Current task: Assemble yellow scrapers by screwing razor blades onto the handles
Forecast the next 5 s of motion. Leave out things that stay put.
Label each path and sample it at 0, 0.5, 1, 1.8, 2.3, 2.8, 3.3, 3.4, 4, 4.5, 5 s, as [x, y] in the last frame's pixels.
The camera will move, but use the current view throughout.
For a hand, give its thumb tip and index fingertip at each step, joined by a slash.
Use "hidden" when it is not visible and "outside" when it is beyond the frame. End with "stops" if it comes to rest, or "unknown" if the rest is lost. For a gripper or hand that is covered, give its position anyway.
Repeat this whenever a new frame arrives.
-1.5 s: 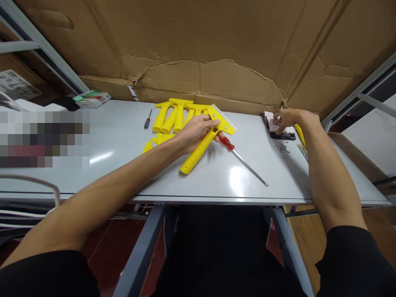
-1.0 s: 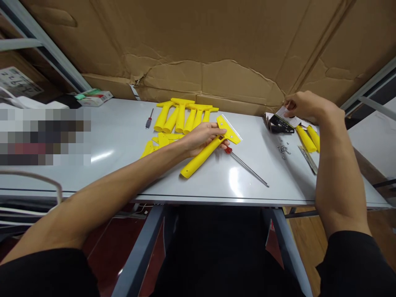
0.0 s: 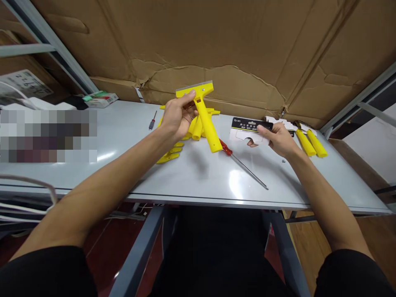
assembled yellow scraper: [204, 117] [201, 107] [216, 112] [233, 122] [255, 146] [250, 147] [247, 138] [251, 136] [331, 139] [335, 147] [329, 146]
black and white packaging card: [249, 132] [235, 140] [237, 140] [246, 136] [244, 132] [234, 132] [232, 131] [234, 129] [315, 127] [320, 132] [317, 129]
left hand: [196, 91]/[194, 95] [189, 83]/[186, 88] [202, 93]/[202, 97] [222, 116]/[221, 116] [235, 125]/[239, 133] [236, 134]/[230, 135] [233, 131]/[229, 134] [233, 128]/[230, 131] [220, 127]/[224, 128] [221, 130]/[224, 130] [222, 131]/[224, 131]
right hand: [255, 130]/[254, 139] [237, 158]/[228, 150] [239, 144]/[238, 138] [247, 139]/[253, 133] [248, 134]/[250, 128] [236, 149]/[249, 113] [241, 144]/[230, 130] [245, 139]/[233, 125] [317, 133]/[322, 132] [318, 135]/[323, 136] [323, 125]/[317, 123]

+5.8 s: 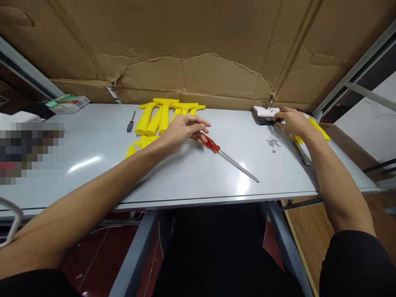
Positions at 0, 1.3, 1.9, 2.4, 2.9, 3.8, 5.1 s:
yellow scraper handle: [145, 118] [145, 118] [145, 118] [145, 118] [141, 125] [145, 120] [207, 124]
left hand: [206, 127]/[209, 127] [206, 126]/[210, 126] [211, 135]/[215, 135] [212, 135]/[216, 136] [160, 110]/[153, 107] [167, 102]/[153, 109] [199, 121]/[210, 117]
right hand: [277, 124]/[274, 121] [267, 108]/[265, 106] [279, 143]/[274, 137] [274, 150]/[269, 138] [276, 147]/[271, 139] [267, 123]/[266, 124] [265, 129]/[263, 129]

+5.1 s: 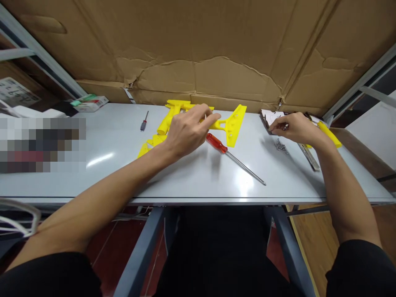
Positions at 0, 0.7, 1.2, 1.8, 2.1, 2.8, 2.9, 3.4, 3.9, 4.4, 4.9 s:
yellow scraper handle: [217, 125] [168, 88] [170, 92] [186, 109] [193, 109] [205, 133] [207, 137] [211, 141] [213, 148] stops
steel razor blade: hidden hidden hidden [297, 152] [297, 152] [248, 120] [248, 122] [247, 129] [239, 142] [236, 146] [234, 142]
left hand: [209, 122]/[219, 118] [175, 95]/[175, 80] [187, 96]/[179, 87] [195, 111]/[192, 104] [201, 112]/[201, 105] [225, 133]/[221, 124] [227, 137]/[223, 128] [231, 145]/[226, 136] [230, 151]/[229, 142] [235, 151]/[224, 148] [233, 148]/[221, 151]
right hand: [273, 131]/[271, 132] [153, 163]/[142, 159] [199, 153]/[198, 154] [305, 160]/[303, 156] [309, 153]/[308, 152] [258, 111]/[260, 118] [257, 112]/[258, 120] [255, 117]/[255, 126] [236, 140]/[237, 131] [232, 140]/[234, 120] [230, 144]/[235, 144]

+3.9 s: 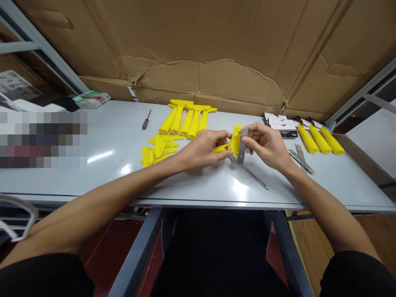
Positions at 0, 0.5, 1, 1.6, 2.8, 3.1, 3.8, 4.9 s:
yellow scraper handle: [217, 150] [216, 152] [216, 150] [214, 146] [168, 117] [170, 121] [207, 151] [209, 150]
steel razor blade: [243, 145] [239, 149] [238, 145] [234, 137] [187, 87] [191, 93] [231, 145] [230, 135]
yellow blade clamp plate: [147, 157] [147, 157] [147, 157] [147, 157] [141, 164] [131, 182] [255, 131] [234, 144]
left hand: [233, 154]/[232, 145] [238, 154]/[226, 151] [237, 151]/[224, 154] [234, 142]/[219, 152] [196, 84]/[185, 102] [202, 92]/[189, 97] [231, 147]/[223, 145] [229, 157]/[226, 143]
right hand: [240, 143]/[241, 135] [236, 143]/[238, 123] [234, 148]/[238, 148] [235, 145]/[233, 139] [146, 172]/[148, 173] [151, 182]/[132, 182] [256, 134]/[257, 126] [234, 147]/[234, 126]

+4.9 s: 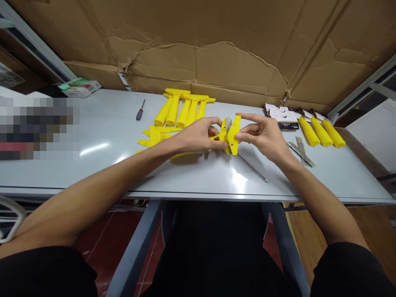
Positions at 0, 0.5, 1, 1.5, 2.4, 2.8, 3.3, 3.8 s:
steel razor blade: [229, 126] [235, 135] [235, 131] [237, 130] [240, 127] [239, 128] [239, 129] [241, 132]
left hand: [228, 149]/[226, 134] [228, 149]/[226, 135] [232, 139]/[224, 138] [235, 138]/[227, 140] [233, 139]/[224, 130] [232, 140]/[221, 126] [232, 141]/[221, 127] [234, 143]/[221, 133]
right hand: [233, 138]/[234, 117] [229, 136]/[233, 120] [233, 133]/[233, 120] [234, 133]/[235, 132] [292, 132]/[291, 134] [285, 136]/[282, 136] [281, 142]/[278, 142] [282, 139]/[278, 137]

